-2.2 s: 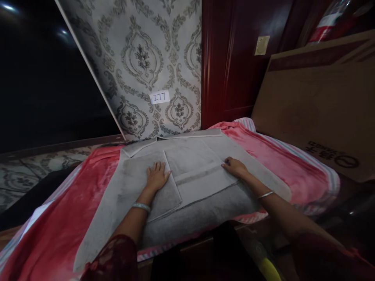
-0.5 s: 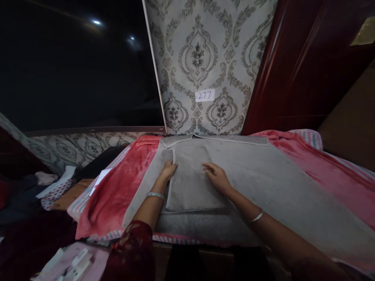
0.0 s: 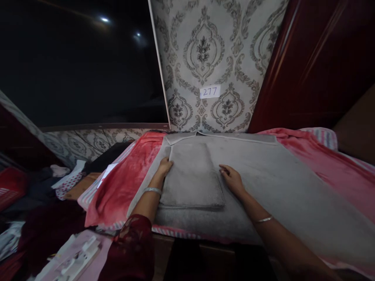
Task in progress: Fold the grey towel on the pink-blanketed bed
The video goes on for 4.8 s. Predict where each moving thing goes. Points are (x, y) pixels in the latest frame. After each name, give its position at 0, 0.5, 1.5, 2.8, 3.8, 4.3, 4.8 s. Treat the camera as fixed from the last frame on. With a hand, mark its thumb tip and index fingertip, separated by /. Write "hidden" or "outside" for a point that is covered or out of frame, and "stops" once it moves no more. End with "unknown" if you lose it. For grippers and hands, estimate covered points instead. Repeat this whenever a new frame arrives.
left hand: (175, 163)/(175, 159) (174, 172)/(172, 163) (168, 179)/(167, 165) (186, 156)/(184, 148) (186, 156)/(184, 151) (186, 173)/(184, 160) (170, 159)/(162, 153)
right hand: (222, 171)/(218, 167) (222, 170)/(219, 166) (188, 189)/(184, 176) (182, 202)/(175, 183) (190, 158)/(188, 151) stops

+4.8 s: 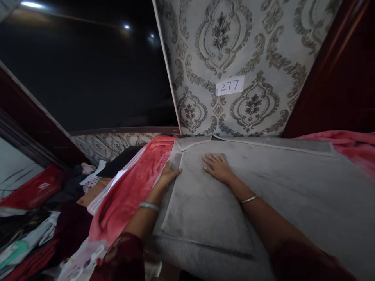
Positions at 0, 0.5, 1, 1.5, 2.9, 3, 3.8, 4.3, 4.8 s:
small grey towel: (205, 197) (203, 193) (214, 206) (230, 196) (248, 223) (249, 222) (236, 201) (239, 208) (231, 212)
left hand: (179, 169)/(172, 160) (186, 162)/(184, 158) (192, 172)/(189, 158) (178, 194)/(176, 191) (200, 197)/(196, 201) (201, 196)/(196, 198) (193, 188)/(188, 183) (191, 195)/(184, 176) (209, 205)/(210, 187)
right hand: (204, 167)/(202, 159) (207, 158)/(205, 140) (215, 148)/(212, 142) (237, 120)/(239, 113) (310, 209)/(304, 219) (308, 207)/(303, 218) (294, 202)/(290, 197) (305, 222)/(303, 197) (328, 236)/(311, 208)

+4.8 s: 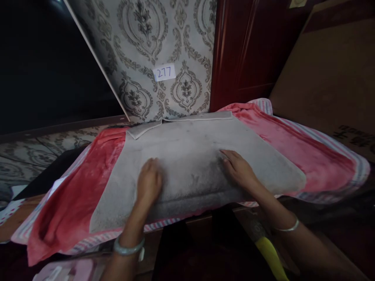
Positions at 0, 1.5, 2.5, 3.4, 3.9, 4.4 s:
left hand: (162, 172)/(162, 160) (178, 154)/(178, 143) (152, 153)/(149, 149) (195, 186)/(186, 170) (154, 191)/(150, 180) (154, 191)/(149, 180)
right hand: (222, 159)/(217, 150) (203, 132)/(199, 124) (195, 144)/(193, 141) stops

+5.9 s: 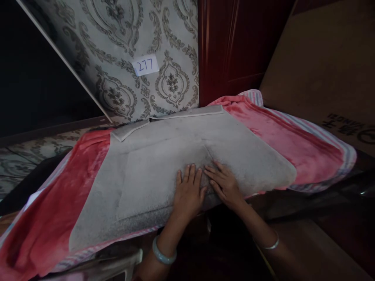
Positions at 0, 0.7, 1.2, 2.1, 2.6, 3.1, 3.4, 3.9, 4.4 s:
left hand: (203, 186)/(200, 170) (223, 189)/(219, 169) (213, 194)/(211, 177) (204, 179)/(199, 164) (139, 192)/(134, 183) (173, 151)/(170, 142) (176, 153)/(171, 145) (142, 154)/(139, 152) (149, 148)/(144, 143)
right hand: (210, 182)/(202, 172) (207, 138)/(198, 138) (214, 135)/(197, 140) (211, 151)/(203, 143) (210, 153)/(201, 147) (178, 139)/(178, 136) (180, 145)/(181, 141) (181, 145)/(181, 140) (195, 126)/(194, 122)

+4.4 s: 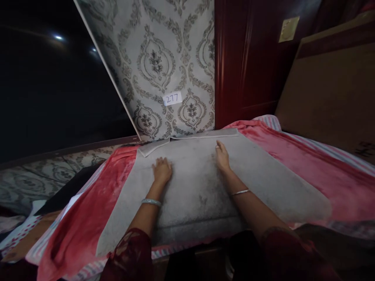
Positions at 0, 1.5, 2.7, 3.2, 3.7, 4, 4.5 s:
left hand: (172, 163)/(167, 158) (189, 176)/(188, 166) (164, 220)/(160, 204) (223, 200)/(221, 185) (228, 202)/(223, 186) (231, 197)/(230, 183) (224, 201)/(219, 184)
right hand: (214, 145)/(213, 141) (224, 147)/(216, 144) (229, 158)/(218, 156) (248, 170)/(236, 165) (246, 176)/(235, 169) (252, 176)/(240, 168) (250, 180)/(239, 172)

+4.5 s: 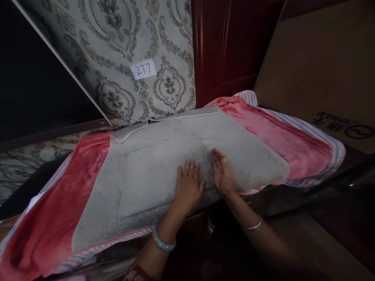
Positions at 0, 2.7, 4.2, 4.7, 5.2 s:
left hand: (203, 180)/(198, 165) (135, 161)/(131, 155) (130, 190)/(127, 180) (133, 157)/(126, 151) (137, 158)/(134, 156)

